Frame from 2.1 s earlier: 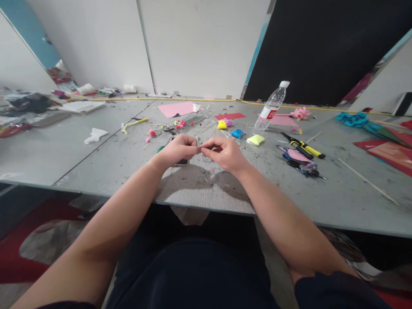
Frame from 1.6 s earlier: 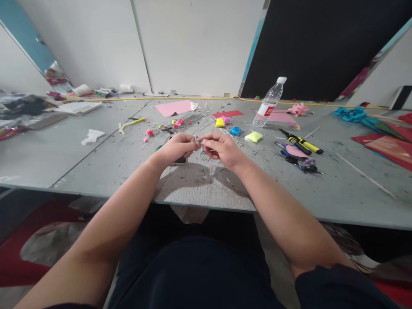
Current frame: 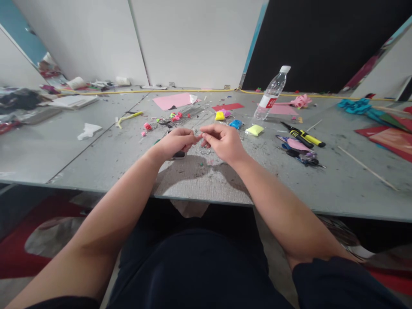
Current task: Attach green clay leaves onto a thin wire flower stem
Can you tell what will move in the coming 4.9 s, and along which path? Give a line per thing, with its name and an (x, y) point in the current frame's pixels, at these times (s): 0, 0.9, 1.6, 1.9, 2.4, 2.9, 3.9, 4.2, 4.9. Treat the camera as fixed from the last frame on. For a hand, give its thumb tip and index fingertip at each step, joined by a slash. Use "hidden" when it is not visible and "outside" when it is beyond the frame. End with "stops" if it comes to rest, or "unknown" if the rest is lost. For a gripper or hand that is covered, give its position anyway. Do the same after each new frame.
left hand: (199, 140)/(188, 144) (198, 143)/(186, 144) (202, 136)/(196, 141) (202, 137)/(196, 141) (200, 138)/(195, 143) (197, 139)/(194, 140) (159, 141)/(156, 141) unknown
right hand: (198, 132)/(197, 133) (195, 141)/(194, 142) (197, 135)/(198, 140) (199, 136)/(197, 139) (202, 138)/(201, 143) (206, 136)/(208, 139) (201, 136)/(206, 138) (203, 135)/(205, 136) (193, 136)/(199, 141)

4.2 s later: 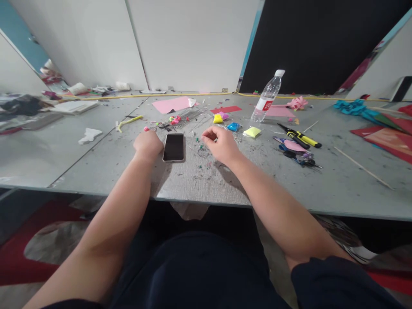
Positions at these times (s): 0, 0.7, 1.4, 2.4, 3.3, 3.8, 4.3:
green clay lump: hidden hidden (159, 148) hidden (190, 142) (194, 144) (197, 145)
right hand: (201, 137)/(203, 138) (191, 139)/(197, 144) (201, 133)/(202, 137) (197, 133)/(202, 142) (201, 138)/(196, 138) (198, 139)/(199, 141) (200, 141)/(203, 144)

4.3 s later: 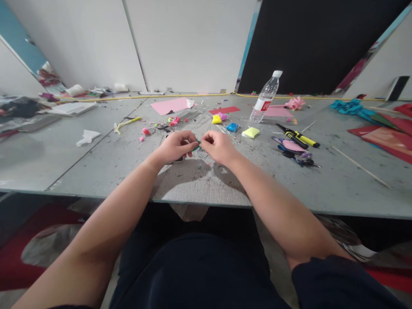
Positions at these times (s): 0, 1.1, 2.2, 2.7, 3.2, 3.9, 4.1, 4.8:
thin wire flower stem with clay bud: (200, 142) (203, 139) (197, 140) (193, 141) (193, 142) (194, 149) (194, 150) (198, 140)
green clay lump: (196, 146) hidden (190, 152) stops
left hand: (200, 146)/(194, 147) (194, 152)/(192, 153) (197, 143)/(194, 146) (196, 145)/(190, 147) (195, 148)/(190, 148) (195, 155)/(183, 153) (195, 157)/(184, 154) (196, 151)/(189, 152)
right hand: (200, 143)/(203, 145) (197, 138)/(203, 137) (196, 139)/(199, 140) (194, 144)/(191, 144) (193, 145)/(192, 146) (190, 153)/(193, 151) (191, 155)/(194, 152) (197, 139)/(199, 141)

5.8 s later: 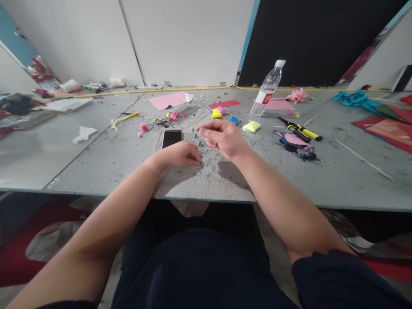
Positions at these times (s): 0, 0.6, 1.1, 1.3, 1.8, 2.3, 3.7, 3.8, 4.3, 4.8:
thin wire flower stem with clay bud: (199, 130) (199, 127) (194, 132) (194, 132) (194, 133) (193, 134) (194, 136) (193, 135) (194, 131) (195, 130)
left hand: (198, 165)/(202, 166) (195, 138)/(193, 136) (195, 138)/(189, 135) (196, 138)/(191, 136) (196, 138)/(191, 136) (195, 138)/(192, 137) (195, 138)/(191, 139) (195, 138)/(190, 140) (194, 133)/(191, 131) (194, 132)/(191, 131)
right hand: (196, 129)/(198, 131) (198, 126)/(197, 128) (193, 132)/(192, 133) (193, 134)/(192, 136) (192, 134)/(192, 136) (195, 134)/(194, 139) (197, 135)/(194, 140) (197, 135)/(194, 140) (192, 128)/(195, 133) (193, 129)/(195, 133)

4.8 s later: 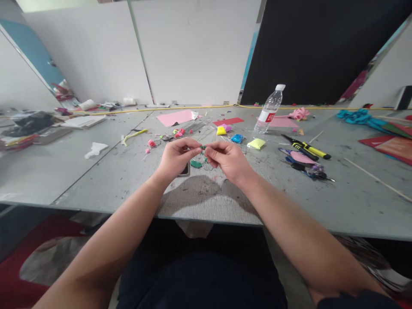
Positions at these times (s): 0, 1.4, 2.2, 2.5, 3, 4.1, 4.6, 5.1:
left hand: (202, 150)/(200, 149) (203, 150)/(199, 150) (204, 151)/(199, 151) (203, 151)/(200, 150) (201, 152)/(201, 149) (202, 155)/(200, 157) (201, 155)/(203, 156) (205, 157)/(205, 156)
right hand: (203, 148)/(204, 151) (201, 149)/(202, 150) (200, 148)/(201, 149) (201, 148)/(203, 152) (200, 150)/(204, 157) (199, 158)/(205, 159) (199, 156)/(206, 157) (208, 142)/(210, 153)

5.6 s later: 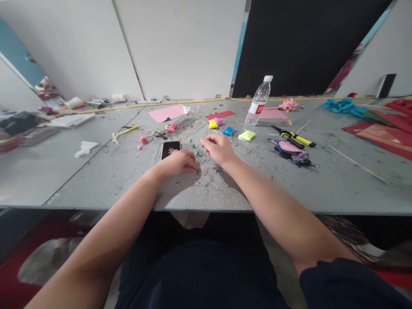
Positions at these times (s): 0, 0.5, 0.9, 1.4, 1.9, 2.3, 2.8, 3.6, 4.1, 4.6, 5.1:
left hand: (196, 171)/(199, 172) (189, 161)/(193, 160) (192, 152)/(192, 152) (194, 153)/(194, 154) (193, 153)/(193, 155) (192, 152)/(192, 153) (193, 151)/(193, 152) (191, 152)/(190, 154) (192, 159)/(194, 162) (195, 150)/(194, 151) (196, 148)/(195, 149)
right hand: (200, 139)/(204, 148) (199, 143)/(206, 151) (197, 151)/(199, 155) (197, 152)/(199, 155) (200, 151)/(204, 152) (200, 143)/(206, 150) (195, 148)/(195, 150) (204, 136)/(207, 141) (200, 148)/(199, 151) (197, 147)/(198, 150) (194, 145)/(197, 150)

